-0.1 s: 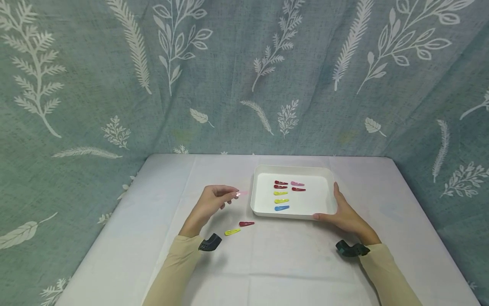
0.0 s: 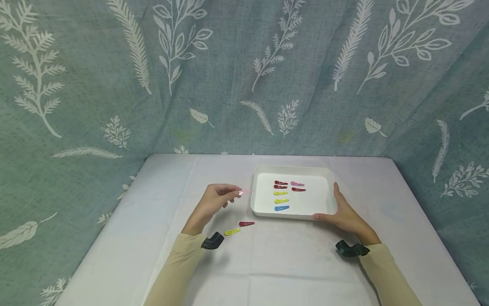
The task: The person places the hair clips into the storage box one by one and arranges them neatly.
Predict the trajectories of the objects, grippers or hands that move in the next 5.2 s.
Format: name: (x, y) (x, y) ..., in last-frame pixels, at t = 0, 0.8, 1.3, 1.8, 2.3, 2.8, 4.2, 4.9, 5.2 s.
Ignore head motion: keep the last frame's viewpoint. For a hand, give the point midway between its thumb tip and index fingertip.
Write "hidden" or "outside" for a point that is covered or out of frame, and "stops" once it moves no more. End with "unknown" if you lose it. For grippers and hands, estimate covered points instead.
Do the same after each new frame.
light pink hair clip: (245, 192) (268, 186) (279, 185) (288, 187) (294, 189) (297, 193) stops
left hand: (231, 192) (252, 185) (263, 183) (273, 185) (278, 187) (281, 191) stops

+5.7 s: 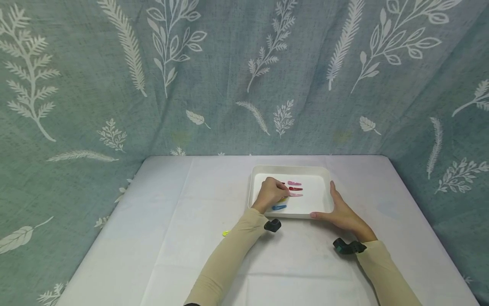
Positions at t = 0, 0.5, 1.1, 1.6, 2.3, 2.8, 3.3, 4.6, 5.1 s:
left hand: (280, 192) (273, 184) (247, 176) (222, 182) (213, 204) (211, 220) (213, 227) (216, 232) (216, 226)

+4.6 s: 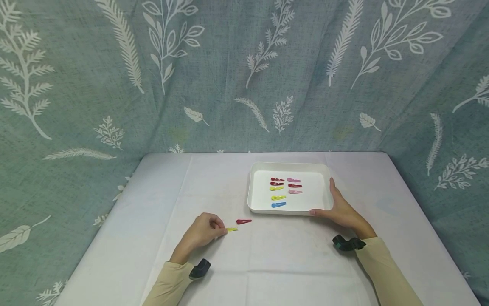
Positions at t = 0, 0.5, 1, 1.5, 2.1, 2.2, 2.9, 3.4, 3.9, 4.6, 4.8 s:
yellow hair clip: (231, 229) (231, 225) (233, 215) (240, 203) (253, 193) (255, 192) (269, 188) (279, 189) (287, 191) (292, 195) (293, 196)
left hand: (216, 230) (215, 223) (218, 212) (225, 201) (237, 192) (239, 191) (253, 186) (264, 187) (271, 189) (276, 194) (277, 195)

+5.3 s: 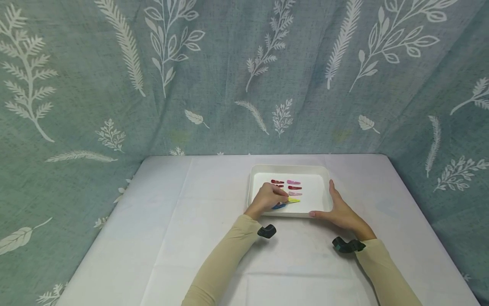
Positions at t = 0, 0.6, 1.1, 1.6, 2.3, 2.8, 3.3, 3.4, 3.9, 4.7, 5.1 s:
left hand: (279, 198) (280, 198) (280, 198) (280, 198) (266, 186) (240, 182) (227, 190) (225, 192) (224, 205) (226, 215) (228, 220)

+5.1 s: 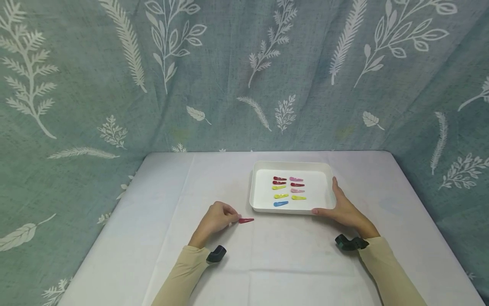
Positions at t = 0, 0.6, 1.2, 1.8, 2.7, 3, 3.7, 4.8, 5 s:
red hair clip: (246, 220) (246, 220) (247, 222) (249, 221) (267, 204) (273, 199) (285, 196) (294, 202) (295, 203)
left hand: (230, 217) (232, 223) (232, 223) (235, 219) (252, 202) (257, 197) (269, 194) (278, 201) (280, 201)

